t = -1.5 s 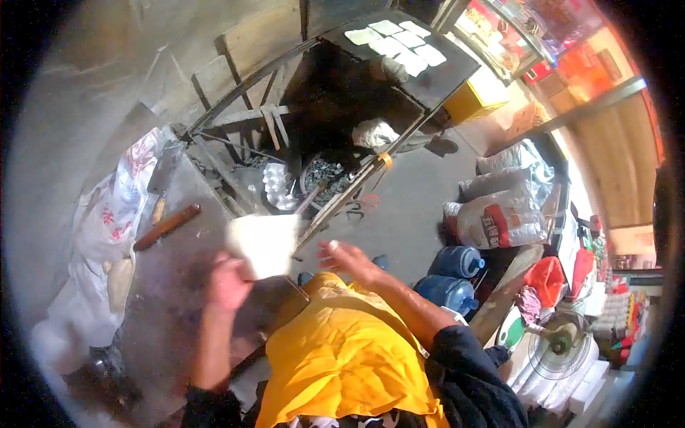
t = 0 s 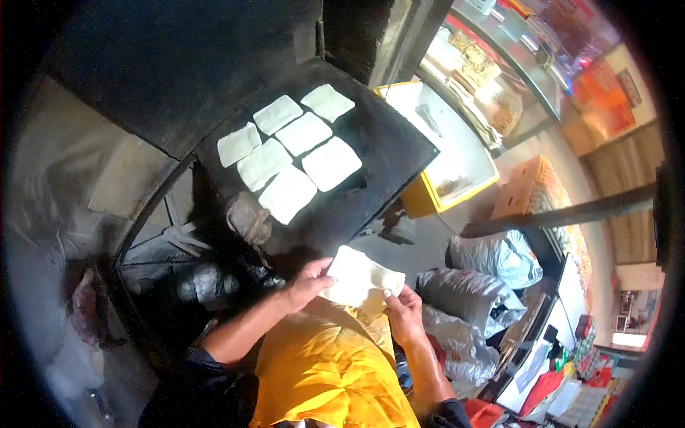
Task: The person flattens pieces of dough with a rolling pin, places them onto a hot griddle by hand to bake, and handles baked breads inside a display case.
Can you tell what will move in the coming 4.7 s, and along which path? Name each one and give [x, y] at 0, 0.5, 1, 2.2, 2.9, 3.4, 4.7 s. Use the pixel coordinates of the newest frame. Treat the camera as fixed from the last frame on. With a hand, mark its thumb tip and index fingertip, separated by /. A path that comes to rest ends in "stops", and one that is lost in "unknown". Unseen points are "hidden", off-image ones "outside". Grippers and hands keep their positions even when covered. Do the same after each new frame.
flat rectangular dough piece: [362, 279] [337, 156] [327, 160] stops
flat rectangular dough piece: [332, 164] [332, 164] [359, 123] [350, 125] stops
left hand: [339, 279]/[348, 264] [334, 135]/[319, 117] [316, 192]/[293, 172] [258, 149]/[232, 143] [329, 198]/[305, 165] [384, 278]/[384, 260] [493, 102]/[489, 110]
right hand: [384, 292]/[381, 281] [393, 157]/[391, 156] [354, 146]/[356, 125] [351, 149]/[350, 127] [370, 143]/[375, 119] [430, 331]/[432, 327] [541, 163]/[542, 164]

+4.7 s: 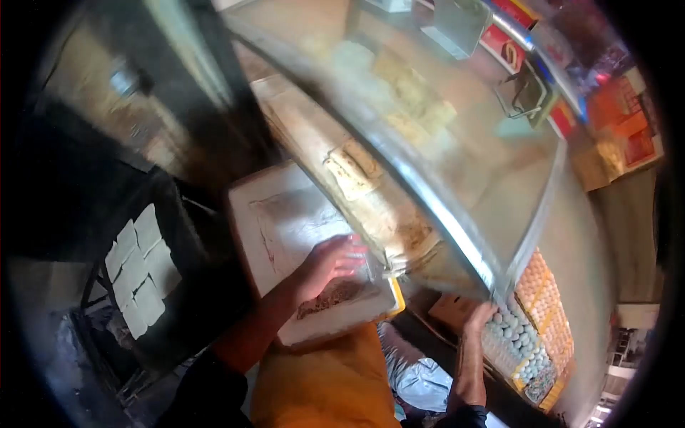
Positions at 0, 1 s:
left hand: [349, 237]/[357, 239] [398, 127]/[393, 125]
right hand: [489, 291]/[496, 287] [420, 308]/[425, 297]

